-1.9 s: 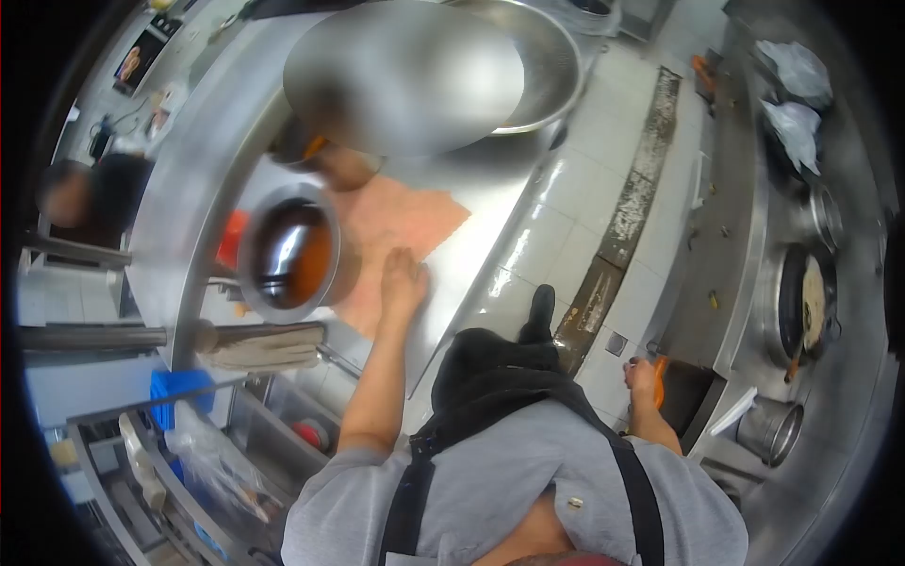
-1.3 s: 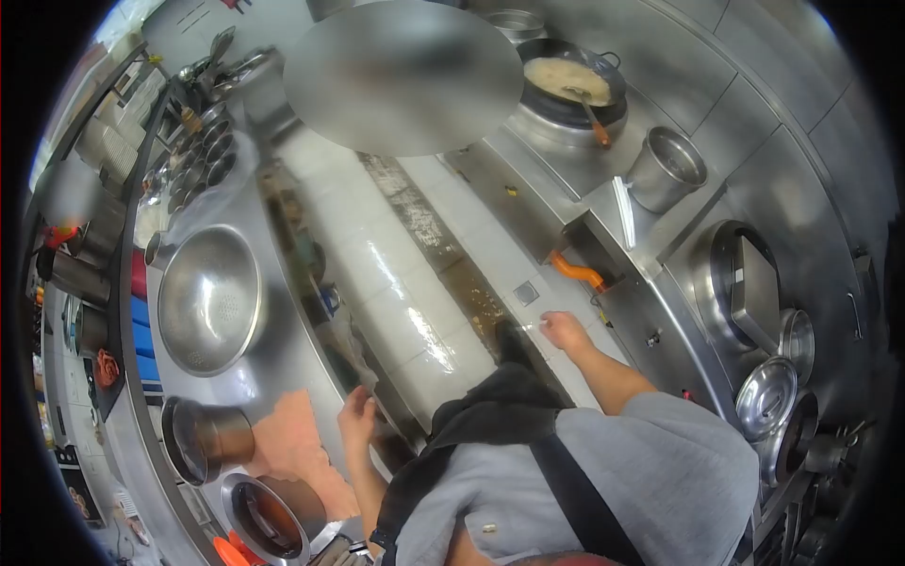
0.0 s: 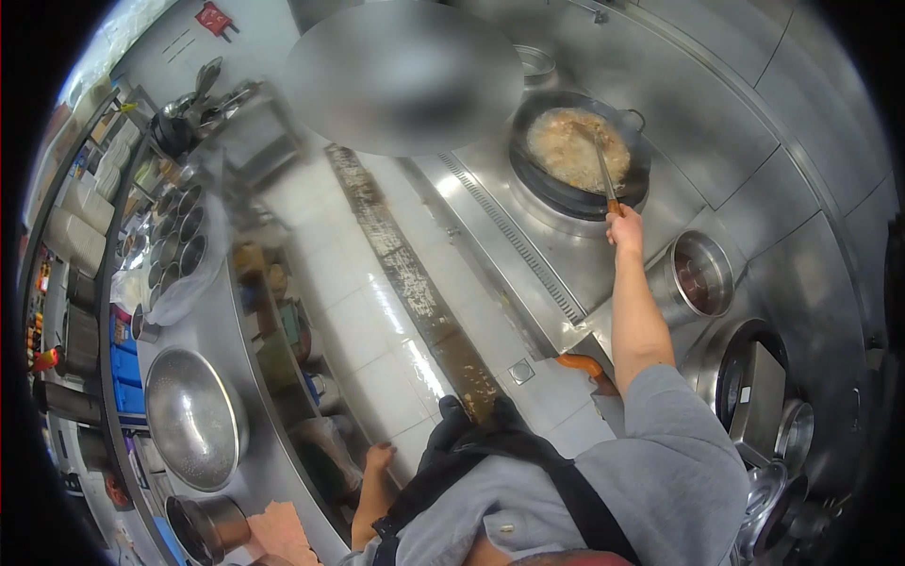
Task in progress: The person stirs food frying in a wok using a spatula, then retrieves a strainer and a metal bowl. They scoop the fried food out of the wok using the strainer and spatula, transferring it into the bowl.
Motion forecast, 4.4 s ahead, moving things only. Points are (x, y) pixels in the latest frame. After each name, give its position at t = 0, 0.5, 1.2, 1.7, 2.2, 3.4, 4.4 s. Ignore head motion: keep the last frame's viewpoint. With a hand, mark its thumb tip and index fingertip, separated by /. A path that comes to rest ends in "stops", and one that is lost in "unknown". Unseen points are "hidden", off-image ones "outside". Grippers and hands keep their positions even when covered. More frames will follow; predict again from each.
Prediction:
metal spatula with wooden handle: (605, 174) (642, 220) (597, 185) (618, 176) (624, 148) (641, 230) (605, 153)
left hand: (393, 444)/(388, 441) (379, 440)/(379, 442) (387, 423)/(388, 421) (393, 409)/(393, 407) (380, 424)/(381, 423) (374, 402)/(377, 395) (377, 398)/(381, 395)
right hand: (611, 211)/(616, 202) (677, 269)/(682, 247) (606, 230)/(613, 219) (637, 219)/(640, 211) (629, 184)/(634, 182) (672, 276)/(670, 263) (615, 193)/(625, 181)

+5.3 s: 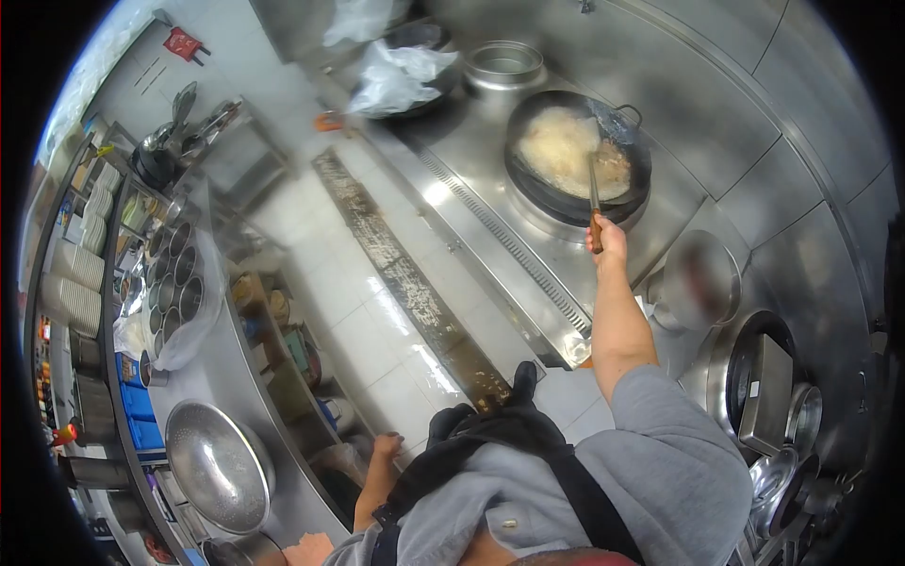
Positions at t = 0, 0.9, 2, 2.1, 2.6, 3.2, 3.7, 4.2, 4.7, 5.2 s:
metal spatula with wooden handle: (594, 191) (648, 242) (633, 178) (644, 178) (606, 199) (583, 195) (624, 233) (590, 204) (607, 160) (620, 158)
right hand: (597, 211)/(593, 216) (695, 295)/(697, 274) (649, 220)/(654, 208) (662, 229)/(668, 217) (612, 219)/(606, 222) (607, 236)/(606, 225) (674, 294)/(679, 268) (613, 247)/(612, 238) (618, 194)/(623, 185) (641, 191)/(645, 185)

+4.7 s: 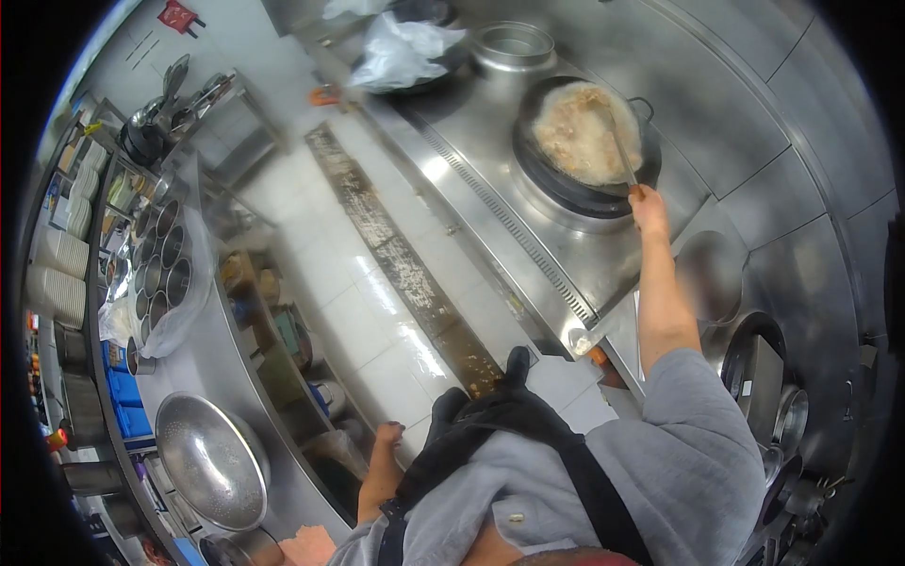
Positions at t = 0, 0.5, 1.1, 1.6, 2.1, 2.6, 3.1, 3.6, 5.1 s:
metal spatula with wooden handle: (624, 153) (635, 151) (614, 176) (682, 223) (626, 199) (641, 167) (640, 171) (604, 188) (632, 157)
right hand: (632, 188)/(637, 179) (654, 186)/(658, 180) (664, 219)/(650, 201) (729, 284)/(729, 262) (647, 248)/(646, 231) (656, 216)/(664, 201) (645, 201)/(643, 198) (623, 227)/(617, 222) (651, 197)/(656, 182)

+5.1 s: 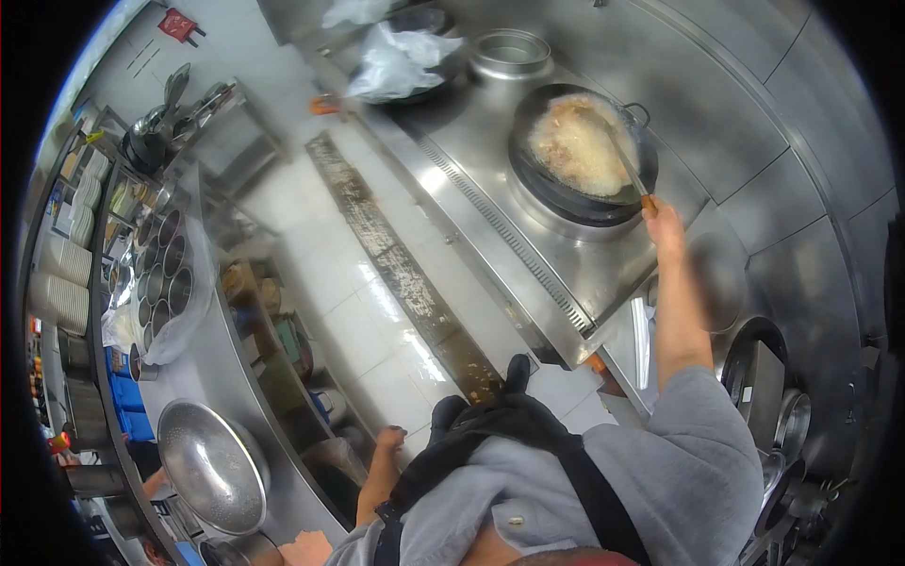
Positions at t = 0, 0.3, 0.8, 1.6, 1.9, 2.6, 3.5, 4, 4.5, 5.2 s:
metal spatula with wooden handle: (626, 166) (617, 161) (637, 209) (656, 175) (605, 168) (655, 225) (612, 193) (654, 183) (616, 184) (618, 215)
left hand: (406, 431)/(406, 428) (403, 420)/(401, 419) (400, 438)/(404, 432) (401, 434)/(400, 431) (406, 430)/(402, 426) (393, 440)/(392, 434) (404, 439)/(403, 437) (411, 413)/(410, 410) (395, 432)/(394, 429) (394, 436)/(394, 435)
right hand: (646, 205)/(651, 190) (641, 196)/(638, 185) (690, 260)/(679, 236) (661, 214)/(668, 209) (612, 203)/(609, 201) (697, 298)/(704, 273) (632, 238)/(630, 224) (670, 238)/(678, 219) (618, 210)/(614, 207) (642, 275)/(647, 256)

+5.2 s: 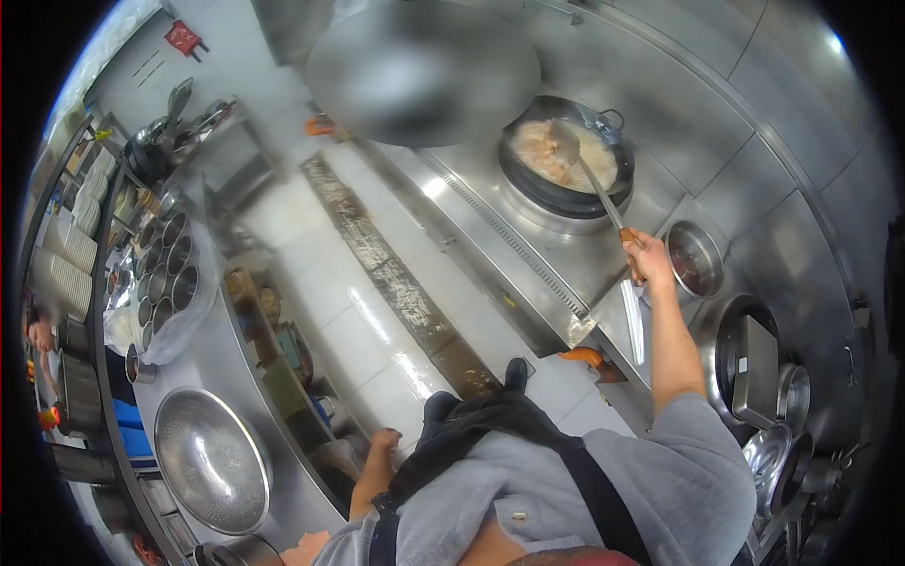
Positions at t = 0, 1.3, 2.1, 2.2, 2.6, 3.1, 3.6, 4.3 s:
metal spatula with wooden handle: (600, 192) (606, 162) (618, 198) (601, 202) (588, 189) (614, 206) (578, 186) (611, 167)
left hand: (400, 432)/(399, 431) (413, 428)/(411, 423) (410, 427)/(409, 424) (410, 429)/(409, 425) (406, 429)/(405, 424) (406, 434)/(407, 429) (409, 421)/(408, 422) (411, 416)/(409, 413)
right hand: (626, 241)/(629, 227) (623, 196)/(624, 183) (625, 219)/(621, 221) (607, 217)/(603, 219) (604, 217)/(601, 212) (660, 262)/(661, 239) (604, 222)/(599, 213) (617, 199)/(622, 189)

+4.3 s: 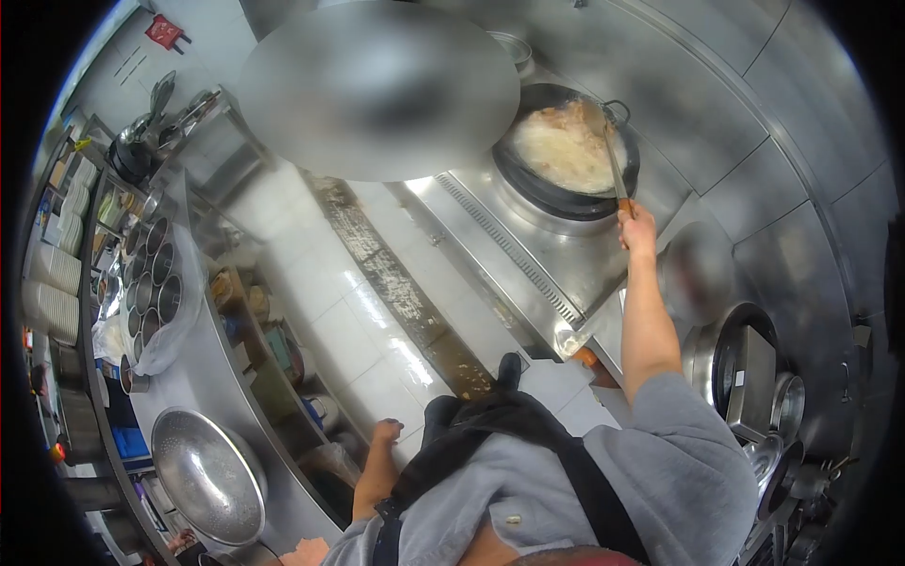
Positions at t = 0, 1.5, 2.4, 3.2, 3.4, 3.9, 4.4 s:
metal spatula with wooden handle: (617, 173) (648, 199) (595, 200) (606, 221) (589, 199) (615, 172) (620, 189)
left hand: (400, 421)/(399, 418) (395, 438)/(396, 431) (395, 428)/(393, 424) (393, 441)/(392, 439) (397, 439)/(397, 436) (399, 431)/(398, 426) (393, 426)/(389, 424)
right hand: (622, 209)/(628, 197) (662, 248)/(667, 237) (620, 239)/(616, 232) (637, 272)/(635, 256) (609, 247)/(610, 233) (627, 214)/(634, 200) (622, 220)/(620, 219)

